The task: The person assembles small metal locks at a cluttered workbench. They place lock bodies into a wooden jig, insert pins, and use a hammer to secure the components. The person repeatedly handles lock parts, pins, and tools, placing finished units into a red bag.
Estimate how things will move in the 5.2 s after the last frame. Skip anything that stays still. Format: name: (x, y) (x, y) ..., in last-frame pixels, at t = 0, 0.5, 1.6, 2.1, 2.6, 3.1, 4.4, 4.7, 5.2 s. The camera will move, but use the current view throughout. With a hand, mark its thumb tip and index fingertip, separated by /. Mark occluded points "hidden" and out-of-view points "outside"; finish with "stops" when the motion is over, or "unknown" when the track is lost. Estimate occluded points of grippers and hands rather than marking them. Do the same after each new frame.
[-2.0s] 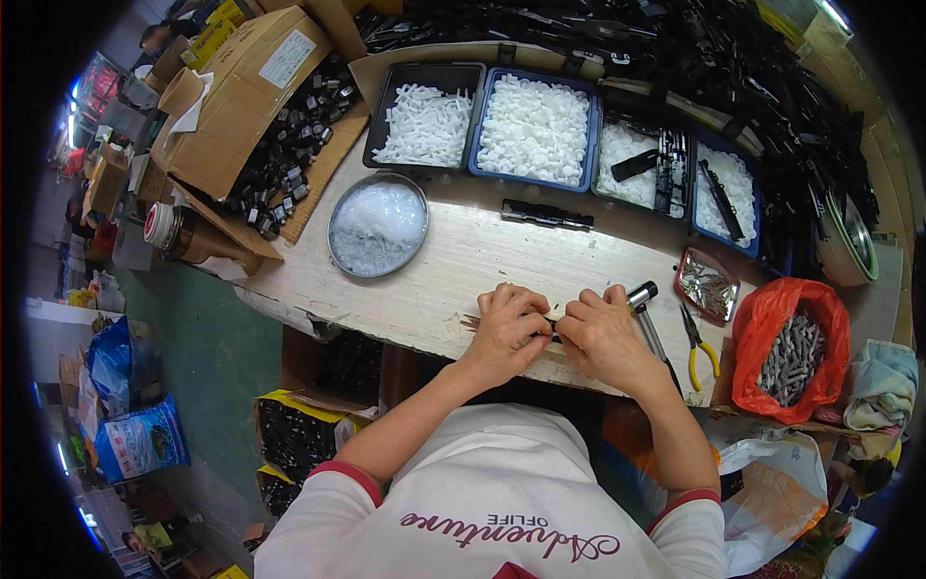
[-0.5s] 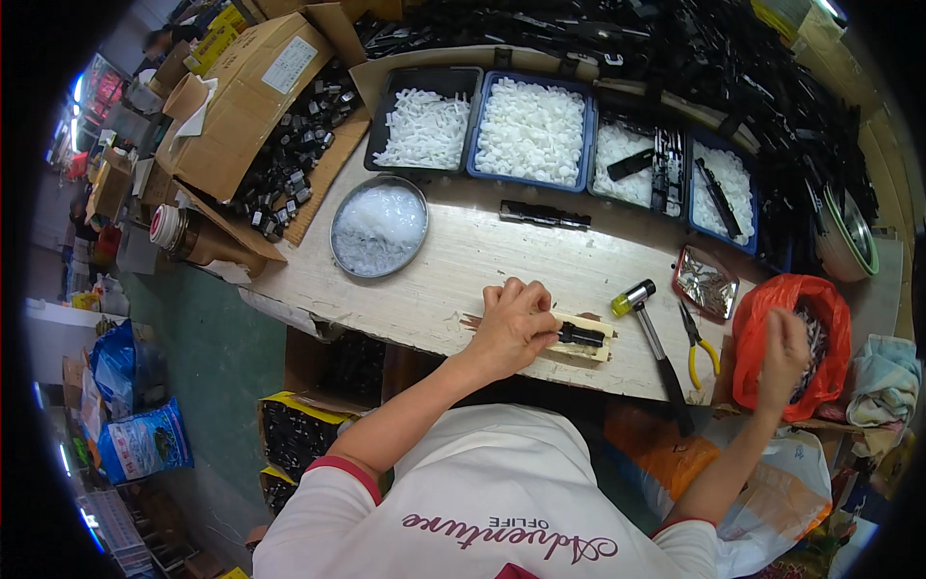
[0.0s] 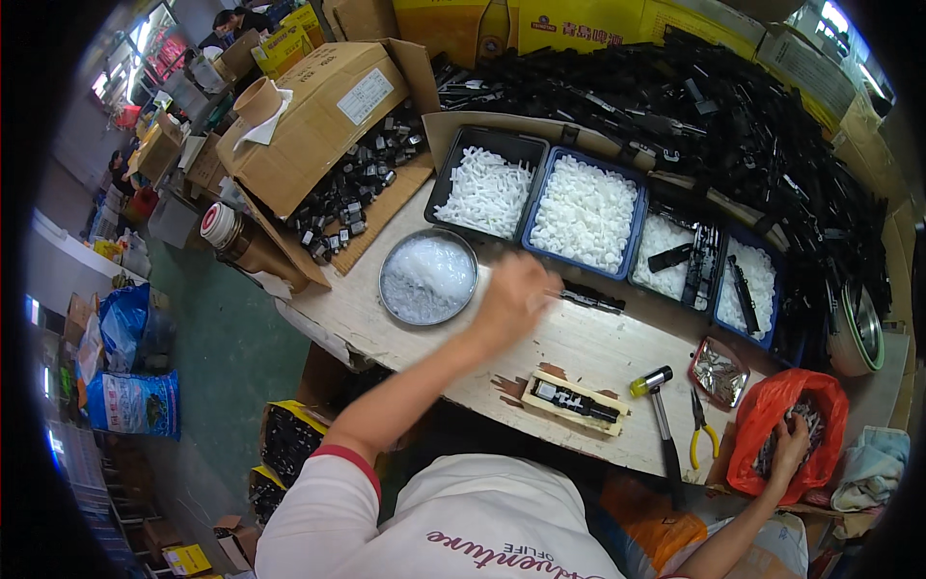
black lock cover: (589, 297) (589, 297) (589, 297) (589, 297) (589, 297) (589, 297) (589, 297) (589, 297) (636, 328)
small grey cylinder: hidden hidden (760, 404) (586, 383) (585, 397) (608, 411) (594, 407) (600, 411) (600, 411)
white plastic pin: hidden (522, 174) (431, 300) (554, 373) (570, 392) (589, 402) (580, 402) stops
left hand: (553, 304)/(552, 294) (521, 183)/(513, 177) (430, 305)/(432, 294) (542, 375)/(544, 368) (559, 400)/(570, 391) (570, 407)/(579, 386) (565, 408)/(573, 404) (567, 410)/(573, 407) (565, 411)/(570, 395)
right hand: (783, 423)/(794, 414) (785, 425)/(795, 416) (751, 412)/(759, 399) (590, 395)/(601, 389) (587, 407)/(599, 401) (618, 423)/(626, 412) (617, 430)/(607, 418) (599, 342)/(594, 325) (632, 345)/(638, 320)

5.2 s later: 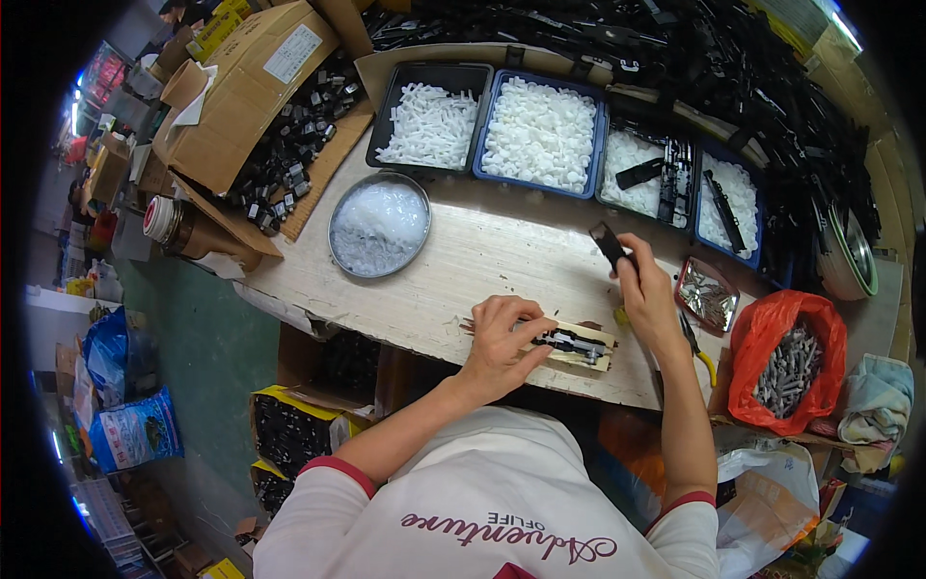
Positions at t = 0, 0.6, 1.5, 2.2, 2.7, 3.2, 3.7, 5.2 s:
hammer with yellow tip: (624, 316) (624, 316) (651, 338) (623, 381) (613, 356) (597, 346) (641, 347) (646, 356)
yellow-handled pliers: (697, 352) (697, 352) (697, 352) (697, 352) (697, 352) (697, 352) (697, 352) (567, 372)
wooden jig: (574, 355) (532, 338) (572, 353) (572, 357) (549, 347) (524, 343) (581, 356) (557, 337)
black lock body: (573, 345) (528, 333) (570, 344) (565, 344) (548, 338) (529, 335) (583, 345) (513, 345)
black lock cover: (613, 252) (529, 329) (569, 338) (564, 338) (548, 334) (528, 331) (584, 342) (513, 342)
left hand: (546, 350)/(550, 331) (498, 343)/(499, 314) (511, 345)/(561, 341) (518, 346)/(559, 341) (515, 337)/(545, 289) (493, 349)/(487, 295) (552, 347)/(577, 312) (527, 352)/(532, 328)
right hand: (611, 272)/(615, 245) (541, 349)/(539, 320) (645, 348)/(650, 328) (606, 369)/(614, 360) (583, 336)/(588, 320) (550, 316)/(558, 310) (656, 345)/(659, 331) (556, 381)/(571, 374)

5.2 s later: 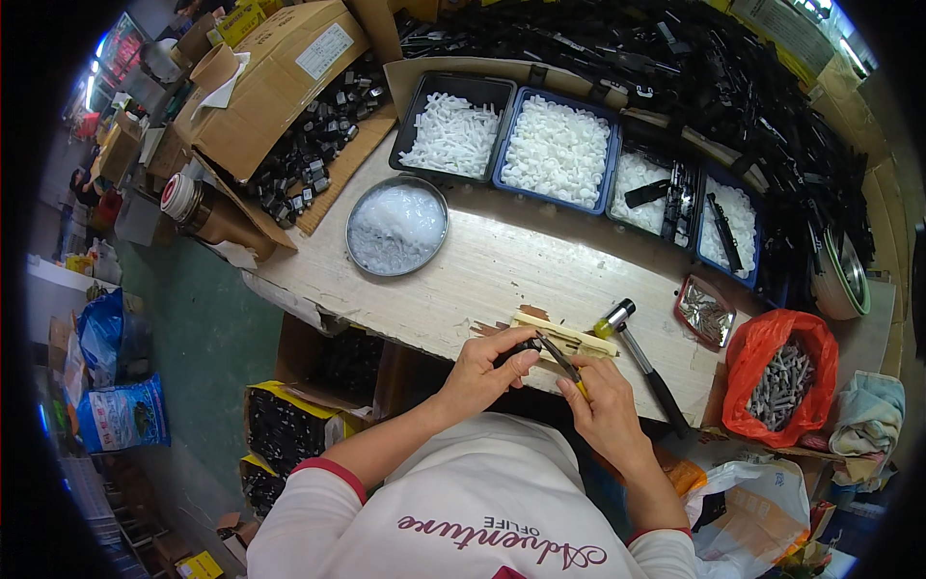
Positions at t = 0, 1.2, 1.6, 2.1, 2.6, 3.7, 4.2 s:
yellow-handled pliers: (573, 375) (700, 352) (702, 356) stops
black lock body: (647, 193) (647, 193) (647, 193) (650, 176) hidden (565, 343) (556, 341)
small black and silver clip: hidden hidden (321, 180) (323, 187) (307, 210) (515, 322) hidden
left hand: (534, 355)/(539, 334) (335, 200)/(328, 190) (329, 199)/(324, 190) (340, 211)/(337, 203) (309, 216)/(314, 207) (512, 314)/(515, 314) (533, 326)/(528, 317)
right hand: (560, 385)/(574, 379) (693, 352)/(704, 355) (674, 270)/(676, 260) (662, 188)/(655, 178) (657, 237)/(647, 224) (534, 365)/(529, 333) (574, 338)/(565, 328)

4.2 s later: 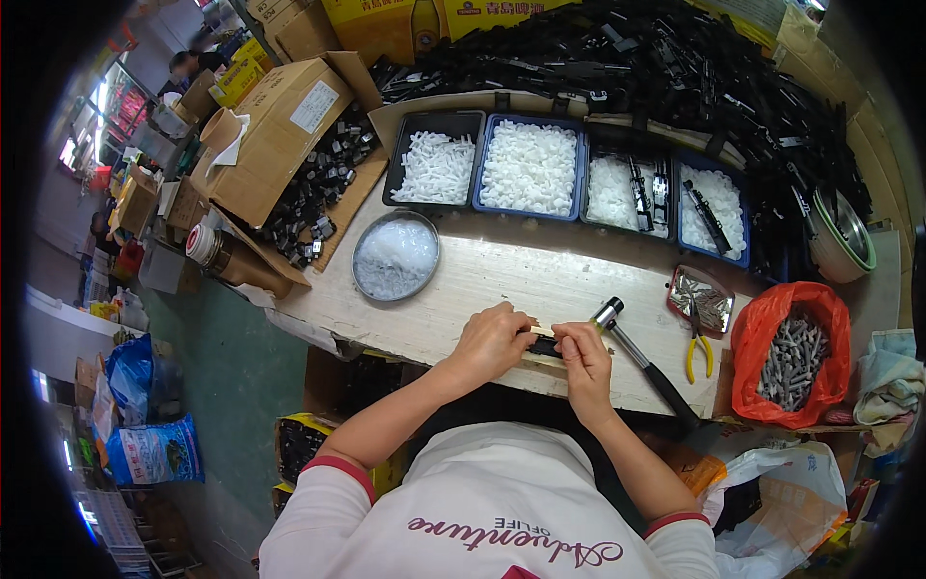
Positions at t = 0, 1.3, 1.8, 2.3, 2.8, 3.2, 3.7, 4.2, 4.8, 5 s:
small white plastic piece: hidden hidden hidden hidden hidden (553, 292) (548, 334) (542, 329) (542, 349) (540, 351)
small metal spring: hidden hidden hidden hidden hidden (610, 316) (553, 323) (544, 327) hidden hidden
left hand: (528, 334)/(523, 327) (563, 168)/(555, 155) (542, 174)/(539, 171) (531, 167)/(535, 158) (530, 156)/(530, 157) (545, 283)/(549, 280) (540, 332)/(545, 319) (529, 328)/(539, 313) (524, 340)/(532, 324) (527, 344)/(534, 327)
right hand: (564, 340)/(555, 332) (686, 299)/(697, 293) (684, 292)/(688, 291) (692, 287)/(695, 290) (695, 287)/(695, 284) (620, 304)/(618, 305) (556, 319)/(560, 320) (548, 327)/(552, 322) (548, 343)/(550, 339) (550, 346)/(546, 341)

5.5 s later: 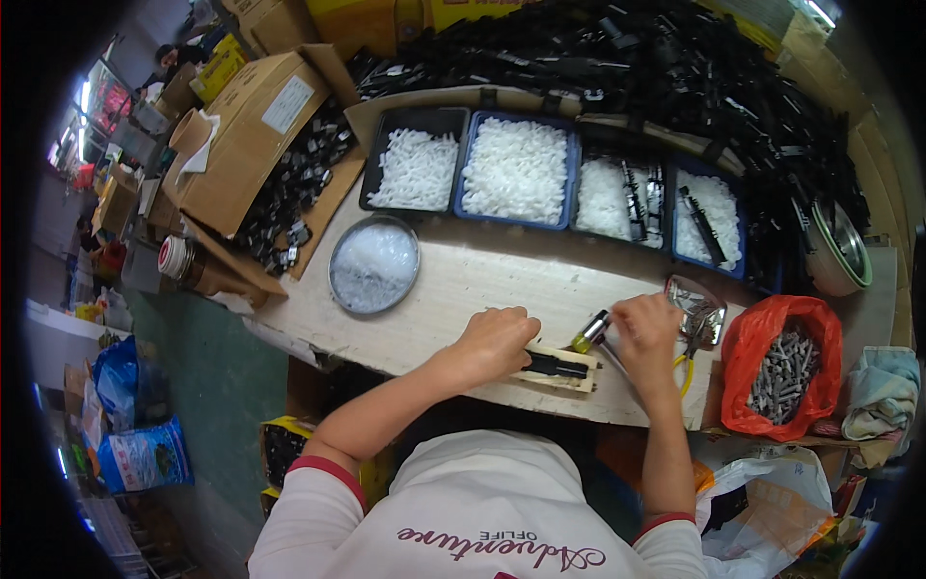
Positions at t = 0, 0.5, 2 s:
left hand: (527, 353)/(531, 335) (600, 187)/(603, 183) (564, 337)/(578, 328)
right hand: (616, 321)/(617, 316) (673, 304)/(677, 297) (609, 338)/(596, 324)

